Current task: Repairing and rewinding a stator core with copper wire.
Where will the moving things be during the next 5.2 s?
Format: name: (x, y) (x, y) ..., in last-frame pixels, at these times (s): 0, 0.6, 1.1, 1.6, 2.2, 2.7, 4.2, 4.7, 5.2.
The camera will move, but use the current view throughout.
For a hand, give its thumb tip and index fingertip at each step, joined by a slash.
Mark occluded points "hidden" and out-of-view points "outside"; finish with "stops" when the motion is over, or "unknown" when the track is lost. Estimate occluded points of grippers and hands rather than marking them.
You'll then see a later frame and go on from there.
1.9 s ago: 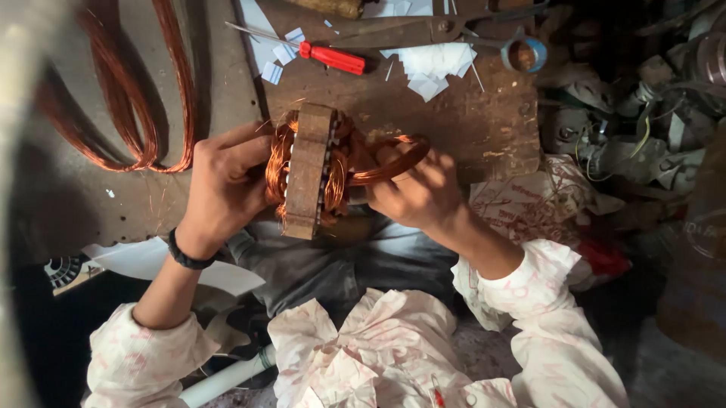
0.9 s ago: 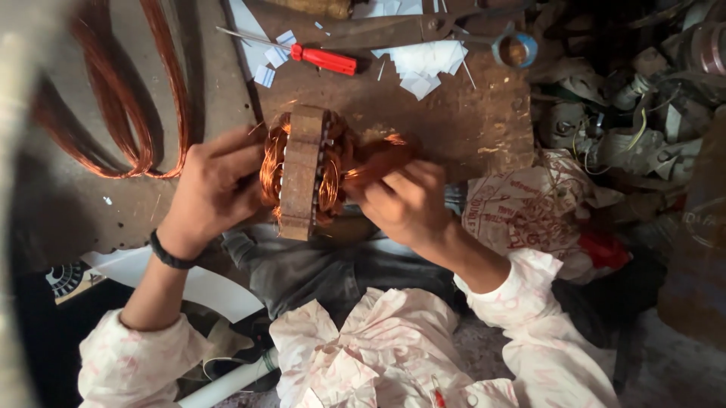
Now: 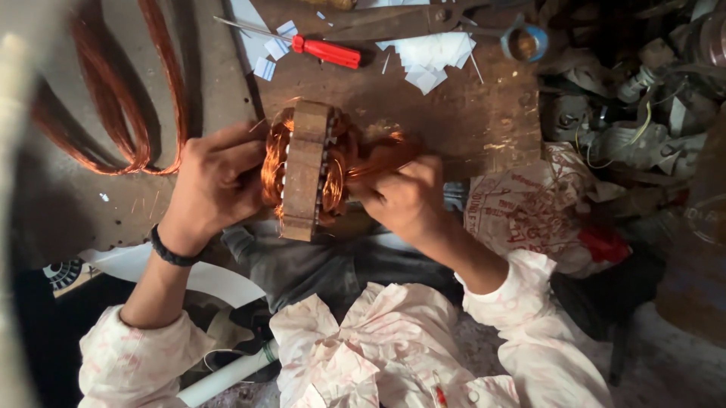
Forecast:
stator core with copper windings: (304, 170) (295, 172) (299, 164) (300, 160) (305, 164) (308, 165) (311, 157) (307, 148) (304, 152)
copper wire coil: (383, 156) (374, 158) (379, 152) (379, 148) (381, 150) (382, 147) (360, 201) (342, 222) (343, 223)
small white insulation paper piece: (415, 76) (415, 76) (424, 153) (425, 172) hidden hidden hidden hidden hidden
left hand: (267, 172)/(277, 148) (266, 185)/(273, 166) (258, 215)/(265, 184) (287, 210)/(283, 155) (296, 217)/(288, 157) (300, 215)/(282, 167) (268, 161)/(293, 153) (268, 164)/(283, 144) (271, 170)/(280, 139)
right hand: (353, 175)/(361, 173) (410, 173)/(400, 163) (419, 185)/(420, 161) (440, 172)/(431, 160) (371, 179)/(370, 179) (347, 179)/(354, 173) (374, 157)/(375, 104) (355, 183)/(362, 165) (355, 183)/(364, 184)

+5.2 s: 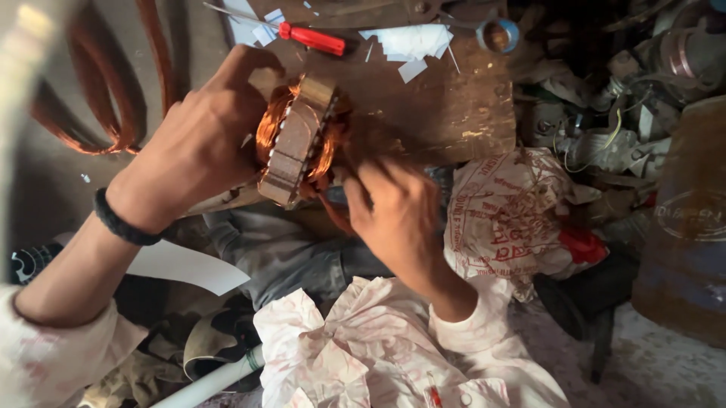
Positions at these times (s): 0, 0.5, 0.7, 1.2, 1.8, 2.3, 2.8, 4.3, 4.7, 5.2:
stator core with copper windings: (297, 139) (300, 144) (299, 147) (302, 144) (303, 142) (305, 146) (300, 147) (306, 140) (304, 137) (286, 156)
copper wire coil: (336, 213) (337, 223) (339, 223) (339, 231) (339, 234) (343, 235) (352, 227) (360, 226) (358, 220) (367, 124)
left hand: (263, 156)/(272, 125) (265, 156)/(270, 132) (274, 152)/(282, 129) (265, 156)/(292, 118) (273, 145)/(302, 102) (267, 153)/(272, 133) (276, 155)/(291, 110) (263, 159)/(259, 139) (271, 149)/(296, 134) (286, 139)/(260, 110)
right hand: (348, 173)/(357, 174) (345, 176)/(354, 178) (347, 176)/(346, 170) (346, 183)/(357, 185) (344, 182)/(349, 164) (343, 178)/(340, 156) (347, 171)/(347, 163) (341, 153)/(358, 142) (359, 167)/(361, 170) (316, 210)/(326, 188)

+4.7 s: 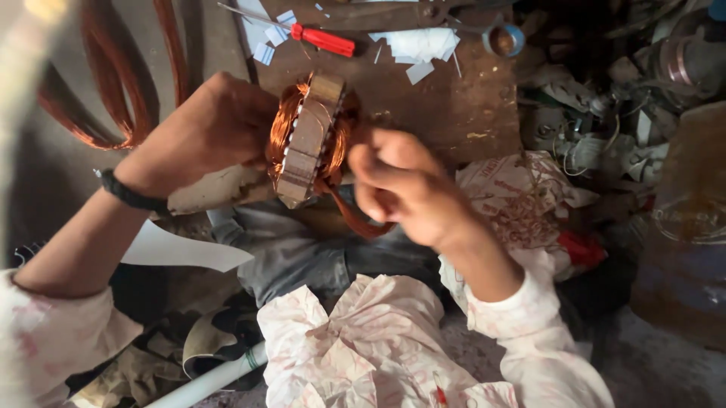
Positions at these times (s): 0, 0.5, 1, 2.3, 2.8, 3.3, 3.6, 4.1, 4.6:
stator core with copper windings: (310, 138) (291, 156) (303, 146) (309, 146) (306, 150) (312, 157) (309, 147) (306, 140) (300, 139)
copper wire coil: (361, 220) (371, 126) (361, 115) (368, 110) (386, 113) (399, 123) (392, 120) (383, 109) (384, 111)
left hand: (277, 149)/(301, 136) (292, 140)/(268, 111) (300, 143)/(291, 116) (299, 145)/(290, 133) (294, 146)/(290, 138) (276, 152)/(294, 133) (291, 155)/(292, 138) (307, 140)/(294, 132) (305, 134)/(294, 127)
right hand: (364, 165)/(365, 170) (319, 210)/(330, 189) (367, 129)/(375, 132) (389, 113)/(416, 135) (363, 164)/(351, 151) (369, 168)/(356, 164) (371, 194)/(371, 161) (412, 115)/(408, 96) (427, 121)/(420, 105)

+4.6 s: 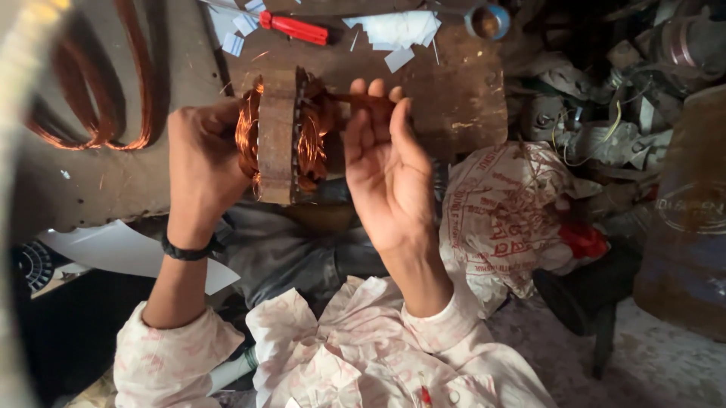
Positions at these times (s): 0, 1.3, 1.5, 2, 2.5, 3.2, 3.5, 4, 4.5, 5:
stator core with copper windings: (278, 135) (286, 138) (283, 137) (286, 140) (289, 138) (290, 146) (292, 146) (290, 150) (288, 151) (284, 161)
copper wire coil: (365, 103) (365, 113) (355, 117) (366, 123) (369, 123) (346, 149) hidden hidden hidden hidden
left hand: (282, 130)/(271, 122) (286, 134)/(266, 131) (285, 128)/(270, 111) (284, 131)/(269, 121) (280, 129)/(266, 122) (288, 135)/(276, 120) (270, 160)/(277, 148) (282, 177)/(290, 161) (232, 169)/(250, 141) (239, 159)/(211, 149)
right hand: (411, 113)/(403, 96) (404, 133)/(408, 94) (397, 136)/(392, 101) (423, 123)/(398, 104) (413, 138)/(402, 101) (362, 164)/(351, 168) (346, 175)/(331, 175) (325, 173)/(311, 152) (357, 145)/(368, 147) (337, 145)/(348, 156)

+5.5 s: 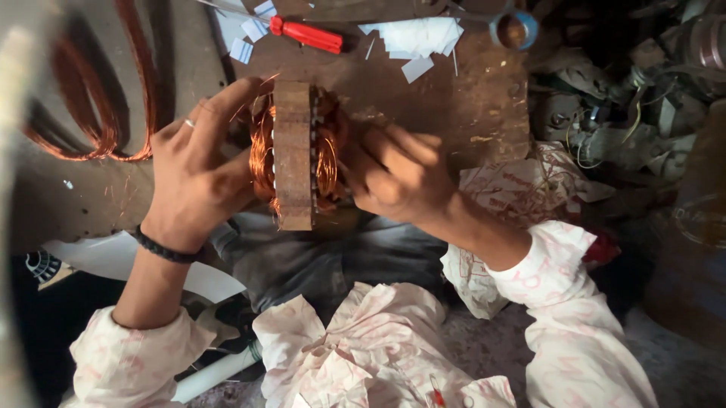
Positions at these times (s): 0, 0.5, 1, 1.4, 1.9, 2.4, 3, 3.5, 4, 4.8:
stator core with copper windings: (294, 155) (295, 152) (294, 146) (293, 147) (289, 150) (293, 146) (297, 145) (295, 142) (302, 149) (314, 150)
left hand: (267, 168)/(271, 143) (281, 162)/(280, 132) (270, 168)/(273, 134) (271, 158)/(280, 133) (262, 166)/(249, 155) (265, 153)/(280, 133) (274, 155)/(284, 116) (258, 169)/(261, 138) (262, 143)/(279, 117) (275, 139)/(296, 112)
right hand: (352, 150)/(349, 148) (343, 147)/(352, 155) (344, 148)/(345, 143) (346, 151)/(347, 153) (338, 165)/(340, 151) (343, 157)/(335, 152) (348, 152)/(350, 151) (337, 155)/(338, 144) (351, 164)/(349, 154) (353, 158)/(352, 153)

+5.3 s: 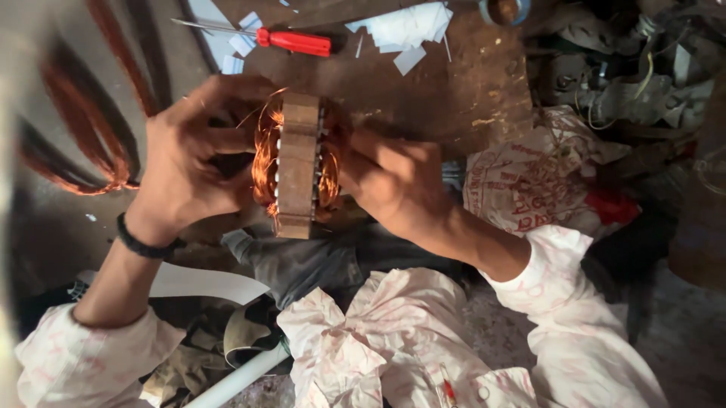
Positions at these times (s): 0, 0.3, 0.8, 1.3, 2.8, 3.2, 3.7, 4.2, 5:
stator core with copper windings: (297, 165) (285, 160) (288, 158) (285, 161) (291, 159) (292, 158) (298, 150) (293, 147) (266, 146)
small white insulation paper piece: (408, 59) (408, 59) (407, 132) (420, 162) hidden hidden hidden hidden hidden
left hand: (267, 173)/(277, 137) (260, 188)/(262, 154) (303, 217)/(273, 146) (297, 217)/(277, 152) (297, 225)/(277, 159) (332, 249)/(205, 163) (311, 179)/(217, 113) (305, 178)/(246, 115) (251, 175)/(221, 124)
right hand: (339, 164)/(339, 156) (353, 168)/(333, 159) (417, 169)/(401, 144) (438, 159)/(418, 146) (338, 166)/(342, 167) (339, 171)/(338, 164) (337, 176)/(347, 172) (331, 170)/(330, 167) (322, 171)/(315, 156)

